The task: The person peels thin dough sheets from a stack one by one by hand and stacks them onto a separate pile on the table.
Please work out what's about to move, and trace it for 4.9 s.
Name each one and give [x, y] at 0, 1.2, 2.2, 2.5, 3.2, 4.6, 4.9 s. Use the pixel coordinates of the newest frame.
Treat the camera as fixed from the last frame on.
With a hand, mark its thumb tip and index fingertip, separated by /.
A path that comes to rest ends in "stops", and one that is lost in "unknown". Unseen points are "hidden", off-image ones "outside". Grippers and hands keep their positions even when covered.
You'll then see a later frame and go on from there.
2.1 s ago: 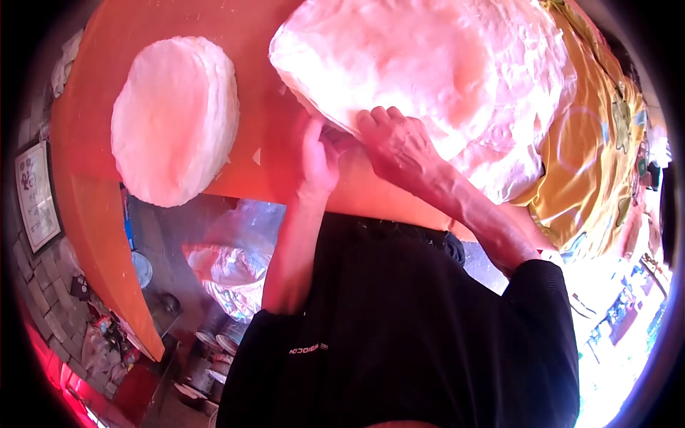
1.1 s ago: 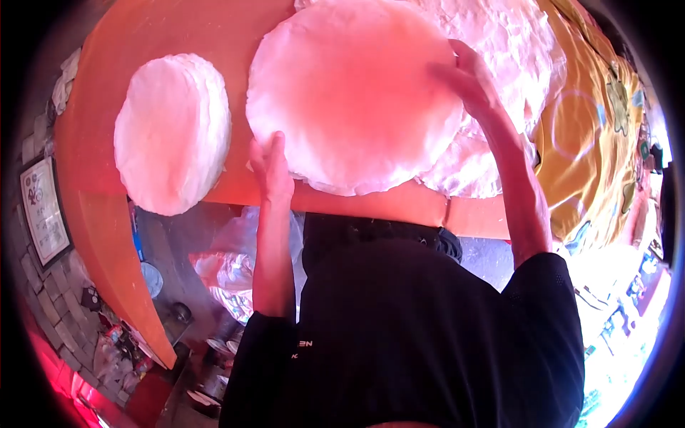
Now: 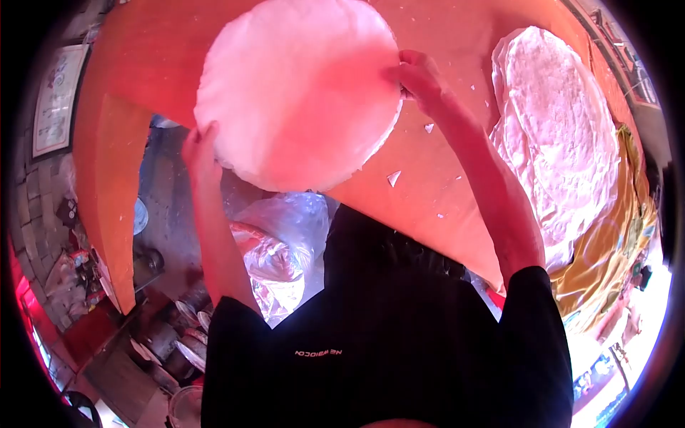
thin round white dough sheets: [546, 96] [558, 109] [580, 195] [596, 199] [578, 191] [570, 190] [554, 184]
left hand: [214, 122]/[210, 117] [253, 189]/[256, 181] [529, 179]/[543, 177] [548, 186]/[552, 180] [531, 198]/[533, 185] [493, 190]/[502, 188] [479, 191]/[482, 180]
right hand: [381, 69]/[380, 66] [591, 178]/[584, 177] [578, 223]/[590, 217] [548, 229]/[556, 211] [552, 209]/[548, 205] [514, 230]/[517, 222] [546, 216]/[556, 205]

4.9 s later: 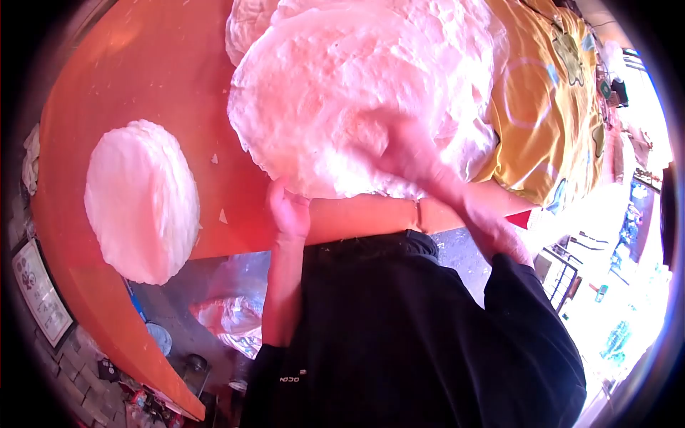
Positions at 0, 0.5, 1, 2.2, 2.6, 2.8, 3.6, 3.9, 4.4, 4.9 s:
thin round white dough sheets: [342, 98] [347, 99] [355, 98] hidden [372, 29] [369, 29] [367, 30] [361, 45] [370, 31] [380, 30]
left hand: [283, 174]/[288, 158] [292, 171]/[291, 155] [297, 165]/[298, 153] unknown
right hand: [362, 139]/[372, 114] [429, 76]/[439, 79] [422, 75]/[447, 51] unknown

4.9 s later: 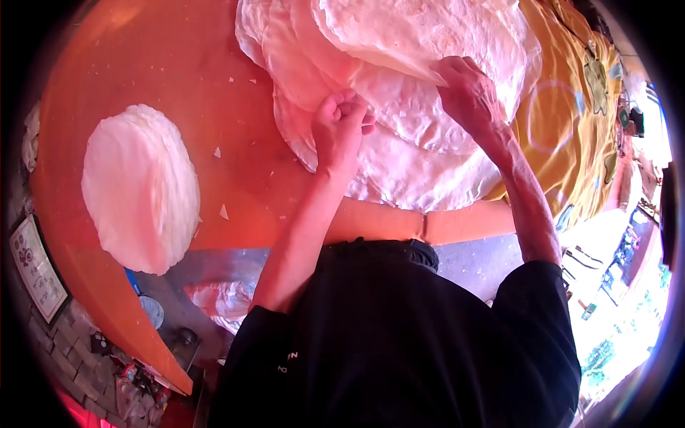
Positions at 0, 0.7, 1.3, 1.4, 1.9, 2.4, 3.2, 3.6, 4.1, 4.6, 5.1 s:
thin round white dough sheets: [412, 32] [406, 50] [420, 63] [420, 59] [440, 68] [444, 78] [439, 78] [453, 70] [453, 100] [420, 106] [383, 131]
left hand: [362, 101]/[357, 97] [377, 87]/[379, 88] [362, 116]/[361, 110] [368, 122]/[367, 117] [396, 128]/[390, 128] [408, 138]/[407, 140] [413, 114]/[415, 105] [424, 115]/[437, 113] [378, 151]/[383, 156] [352, 184]/[364, 181] [348, 205]/[362, 200]
right hand: [441, 75]/[435, 66] [401, 104]/[404, 79] [546, 39]/[533, 25] [476, 79]/[466, 71] [463, 115]/[453, 105] [461, 111]/[451, 100] [428, 129]/[436, 109] [453, 129]/[457, 112] [598, 43]/[605, 45] [448, 142]/[449, 140] [374, 212]/[380, 205]

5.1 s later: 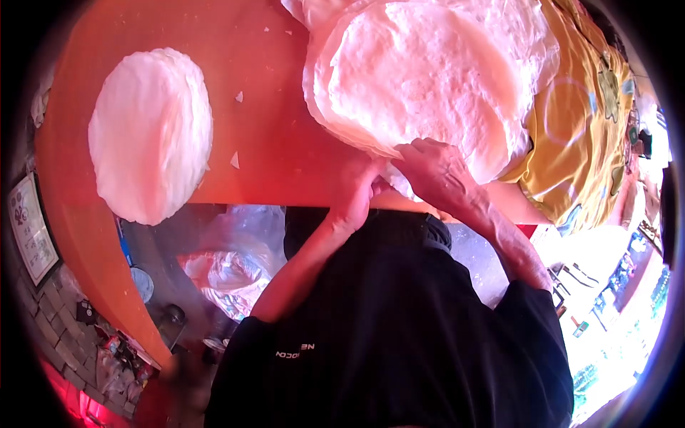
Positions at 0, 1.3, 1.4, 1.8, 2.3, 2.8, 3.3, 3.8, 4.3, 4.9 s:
thin round white dough sheets: [415, 86] [416, 86] [417, 85] [398, 85] [340, 83] [342, 78] [143, 142] [158, 139] [143, 134] [147, 134]
left hand: [374, 155]/[387, 153] [349, 146]/[356, 135] [353, 149]/[356, 134] [334, 143]/[343, 126] [250, 136]/[253, 123] [197, 124]/[197, 113] [108, 209]/[107, 204] [115, 201]/[119, 190] [116, 213]/[116, 193] [213, 218]/[221, 212]
right hand: [399, 166]/[405, 160] [362, 112]/[371, 115] [351, 113]/[363, 112] [357, 112]/[352, 97] [431, 63]/[430, 64] outside [149, 87]/[158, 82] [163, 92]/[167, 62] [305, 27]/[312, 24] [490, 13]/[493, 20]

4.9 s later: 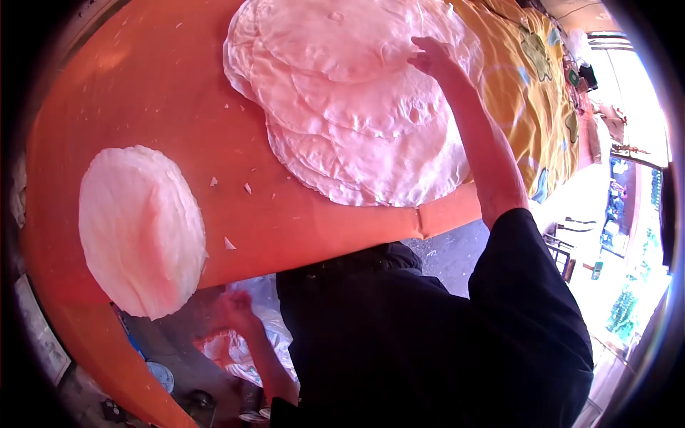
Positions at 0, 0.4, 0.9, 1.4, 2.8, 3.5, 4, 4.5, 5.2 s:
thin round white dough sheets: [342, 34] [332, 31] [364, 83] [362, 92] [396, 90] [351, 114] [353, 104] [377, 70] [367, 78]
left hand: [223, 298]/[228, 290] [266, 278]/[268, 274] [309, 139]/[334, 128] [348, 124]/[351, 120] [334, 153]/[341, 147] [315, 170]/[326, 165] [312, 156]/[330, 144] [336, 142]/[335, 137] [370, 118]/[375, 127]
right hand: [410, 39]/[414, 43] [391, 16]/[391, 23] [453, 82]/[446, 85] [378, 146]/[375, 130] [475, 5]/[478, 7] [368, 156]/[368, 155] [363, 172]/[359, 158] [436, 37]/[433, 34] [431, 33]/[421, 27]

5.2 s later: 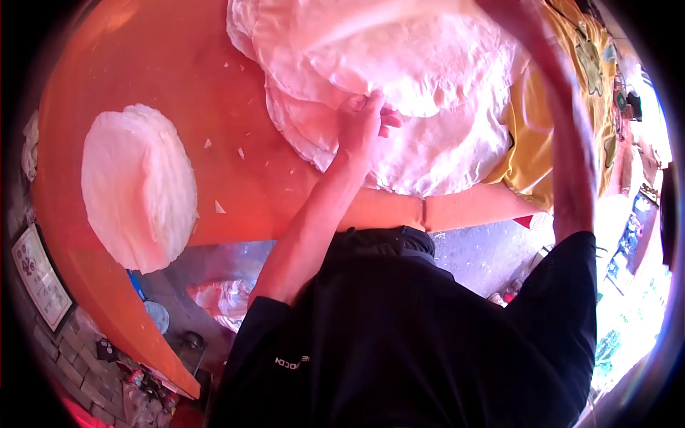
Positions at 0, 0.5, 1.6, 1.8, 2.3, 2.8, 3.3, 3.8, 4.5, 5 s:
thin round white dough sheets: [391, 45] [389, 55] [413, 106] [428, 118] [421, 119] [409, 123] [404, 93] [365, 34] [352, 37] [380, 64]
left hand: [383, 92]/[387, 104] [368, 107]/[373, 116] [362, 162]/[360, 160] [374, 154]/[371, 156] [365, 159]/[371, 160] [352, 167]/[363, 164] [357, 134]/[368, 133] [307, 97]/[312, 98] [313, 84]/[329, 83] [306, 148]/[310, 138]
right hand: [471, 4]/outside [426, 96]/[416, 88] [493, 42]/[495, 44] unknown

